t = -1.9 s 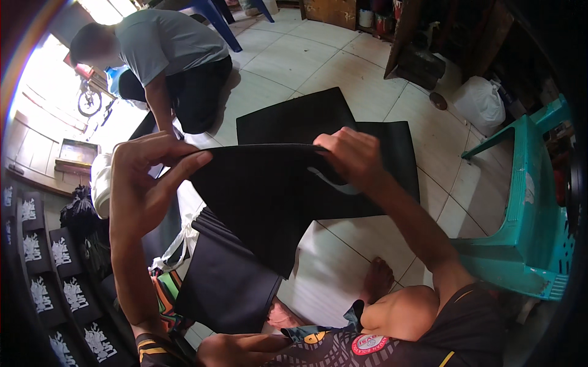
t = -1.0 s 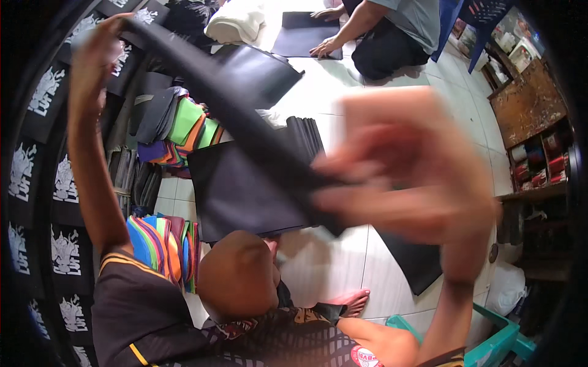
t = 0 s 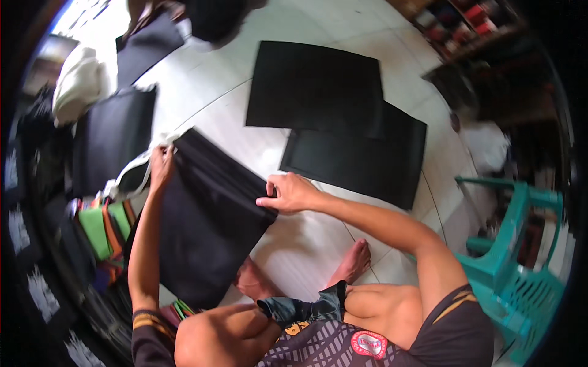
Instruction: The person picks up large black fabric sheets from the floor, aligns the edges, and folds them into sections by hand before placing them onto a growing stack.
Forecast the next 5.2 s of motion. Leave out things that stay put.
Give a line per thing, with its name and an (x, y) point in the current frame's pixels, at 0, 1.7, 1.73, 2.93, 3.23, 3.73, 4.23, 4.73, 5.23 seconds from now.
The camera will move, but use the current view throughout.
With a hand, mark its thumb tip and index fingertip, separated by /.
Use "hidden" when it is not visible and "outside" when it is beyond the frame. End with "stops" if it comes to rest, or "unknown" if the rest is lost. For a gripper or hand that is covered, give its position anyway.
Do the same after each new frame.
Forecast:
black fabric sheet: (207, 220) (216, 237) stops
black fabric sheet: (315, 89) (318, 126) (321, 125) (365, 119) (382, 137) (350, 120) (376, 89) (386, 102) (376, 103)
left hand: (170, 148)/(164, 147) (385, 166)/(391, 161) (380, 163)/(386, 156) (363, 114)/(361, 98) (357, 71)/(352, 84) outside/(320, 22) outside/(305, 4) (316, 4)/(313, 16) (283, 16)/(275, 10)
right hand: (261, 203)/(275, 193) (385, 162)/(381, 158) (388, 160)/(386, 157) (430, 175)/(409, 153) (462, 138)/(428, 128) (454, 120)/(461, 99) (523, 129)/(530, 117) (517, 117)/(519, 103) (503, 127)/(505, 120)

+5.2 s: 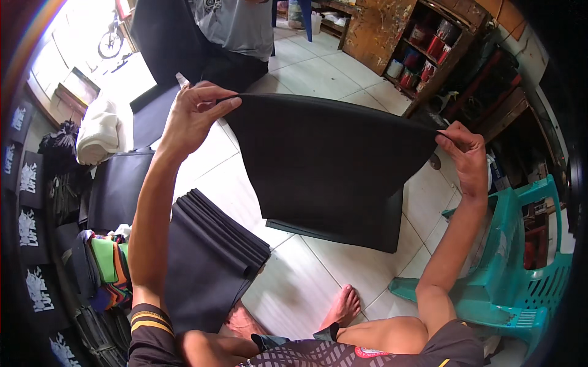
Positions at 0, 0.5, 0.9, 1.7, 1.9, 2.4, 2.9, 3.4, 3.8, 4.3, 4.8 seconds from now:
black fabric sheet: (326, 156) (335, 166) (345, 172) (317, 185) (308, 183) (269, 142) (90, 290) (195, 278) (199, 279) (197, 278) (189, 271)
left hand: (238, 103)/(235, 98) (244, 126)/(245, 117) (294, 145)/(297, 136) (240, 141)/(243, 132) (213, 130)/(215, 123) (101, 98)/(106, 87) unknown
right hand: (437, 137)/(437, 129) (442, 150)/(439, 147) (397, 130)/(404, 110) (367, 172)/(369, 163) (382, 171)/(381, 163) (369, 150)/(365, 145) (168, 323)/(160, 310) (246, 265)/(253, 263) (237, 261)/(241, 248) (231, 260)/(238, 258) (255, 249)/(262, 237)

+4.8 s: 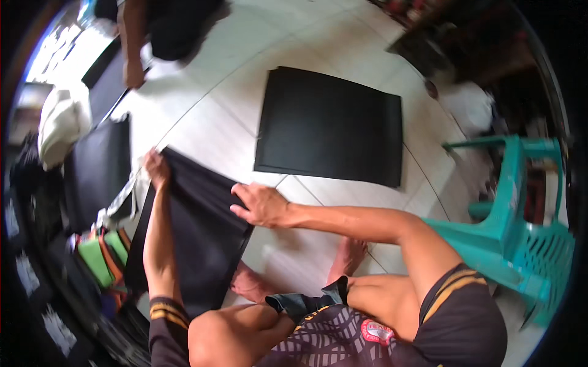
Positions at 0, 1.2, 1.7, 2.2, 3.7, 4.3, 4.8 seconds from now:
black fabric sheet: (193, 234) (217, 253) stops
black fabric sheet: (331, 127) (318, 148) (329, 169) (320, 143) (317, 112) (346, 106) (367, 144)
left hand: (179, 147)/(182, 150) (284, 144)/(295, 152) (322, 137)/(312, 138) (206, 103)/(187, 102) (206, 74)/(203, 55) (213, 62)/(215, 53) (286, 88)/(296, 70)
right hand: (260, 200)/(266, 185) (409, 86)/(404, 85) (348, 154)/(357, 132) (443, 125)/(451, 123) (435, 63)/(428, 47) (461, 69)/(456, 64) (320, 91)/(318, 72)

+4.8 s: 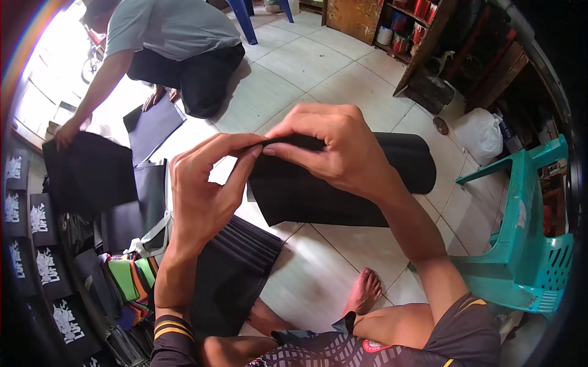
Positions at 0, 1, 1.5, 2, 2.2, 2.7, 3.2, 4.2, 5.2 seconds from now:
black fabric sheet: (322, 188) (277, 181) (275, 180) (270, 189) (279, 185) (124, 271) (153, 309) (214, 277) (214, 282)
black fabric sheet: (372, 202) (372, 202) (372, 202) (372, 202) (372, 202) (372, 202) (372, 202) (372, 202) (342, 176)
left hand: (251, 152)/(256, 137) (169, 145)/(172, 138) (160, 152)/(162, 146) (155, 168)/(158, 162) (158, 168)/(162, 163) unknown
right hand: (275, 151)/(272, 136) (377, 160)/(375, 132) (365, 139)/(370, 117) (355, 164)/(350, 146) (365, 156)/(359, 143) (228, 320)/(219, 315) (204, 314)/(205, 304) (262, 255)/(271, 252) (390, 182)/(411, 175)

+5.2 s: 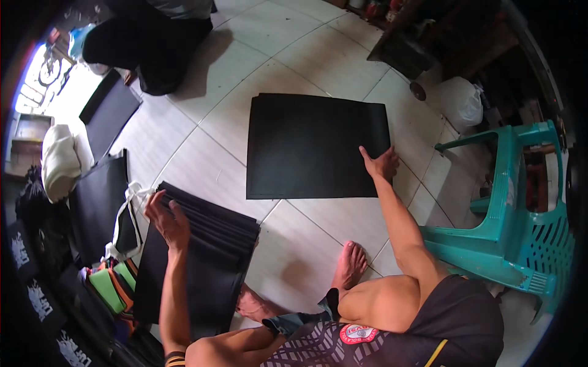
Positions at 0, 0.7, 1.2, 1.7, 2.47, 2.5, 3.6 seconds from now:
black fabric sheet: (317, 147) hidden (303, 185) (254, 242) (268, 163) (267, 162) (239, 152)
left hand: (167, 206)/(156, 195) (261, 164)/(286, 170) (248, 176)/(248, 175) (243, 150)/(243, 152) (244, 123)/(224, 111) (243, 113)/(224, 105) (146, 133)/(135, 103)
right hand: (368, 150)/(390, 142) (338, 117)/(337, 92) (367, 135)/(374, 129) (312, 146)/(311, 134) (335, 138)/(336, 128) (341, 135)/(340, 124) (384, 49)/(379, 35)

